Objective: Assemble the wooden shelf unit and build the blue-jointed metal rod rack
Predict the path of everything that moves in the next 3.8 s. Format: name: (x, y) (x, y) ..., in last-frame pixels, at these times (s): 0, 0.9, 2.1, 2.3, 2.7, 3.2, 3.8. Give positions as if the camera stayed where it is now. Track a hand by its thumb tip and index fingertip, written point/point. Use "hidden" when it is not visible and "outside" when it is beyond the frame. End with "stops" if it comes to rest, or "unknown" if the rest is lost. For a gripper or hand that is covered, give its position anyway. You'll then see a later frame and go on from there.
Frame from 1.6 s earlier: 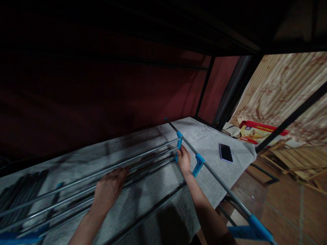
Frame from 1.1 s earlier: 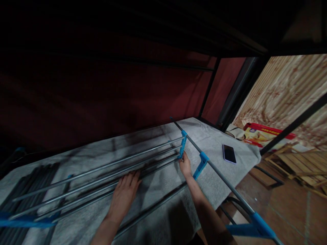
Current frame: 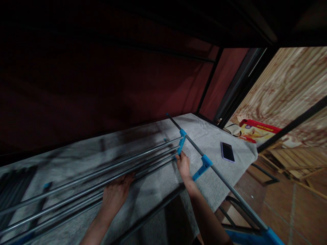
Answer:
metal rod rack with blue joints: (138, 167) (134, 172) (137, 169) (135, 169) (118, 183) (113, 188) (109, 190)
left hand: (129, 180)/(134, 173) (133, 193)/(140, 183) (135, 183)/(140, 178) (136, 182)/(140, 177) (105, 221)/(115, 206) unknown

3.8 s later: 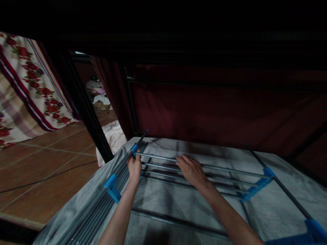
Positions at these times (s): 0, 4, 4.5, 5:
metal rod rack with blue joints: (186, 174) (197, 180) (198, 176) (203, 176)
right hand: (178, 164)/(177, 163) (183, 165)/(183, 162) (190, 166)/(188, 164) unknown

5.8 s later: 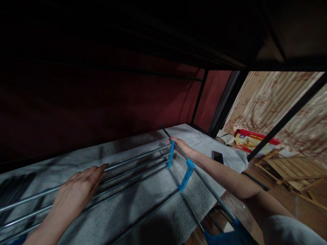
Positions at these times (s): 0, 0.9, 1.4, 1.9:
left hand: (101, 176)/(105, 167) (105, 173)/(112, 166) (103, 173)/(111, 167) (104, 173)/(110, 168)

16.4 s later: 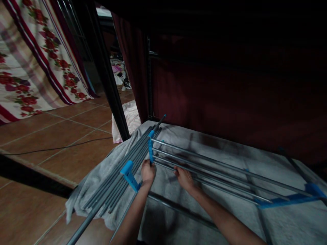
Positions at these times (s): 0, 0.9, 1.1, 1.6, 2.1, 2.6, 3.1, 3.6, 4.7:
metal rod rack with blue joints: (197, 170) (198, 172) (197, 172) (197, 172) (196, 172) (196, 173) (201, 172) (205, 173) (206, 172)
right hand: (176, 172)/(173, 170) (177, 174)/(174, 172) (176, 175)/(173, 171) (177, 174)/(173, 171) (176, 174)/(173, 171) (177, 174)/(173, 171) (187, 179)/(184, 172) (254, 212)/(256, 203) (258, 207)/(256, 201)

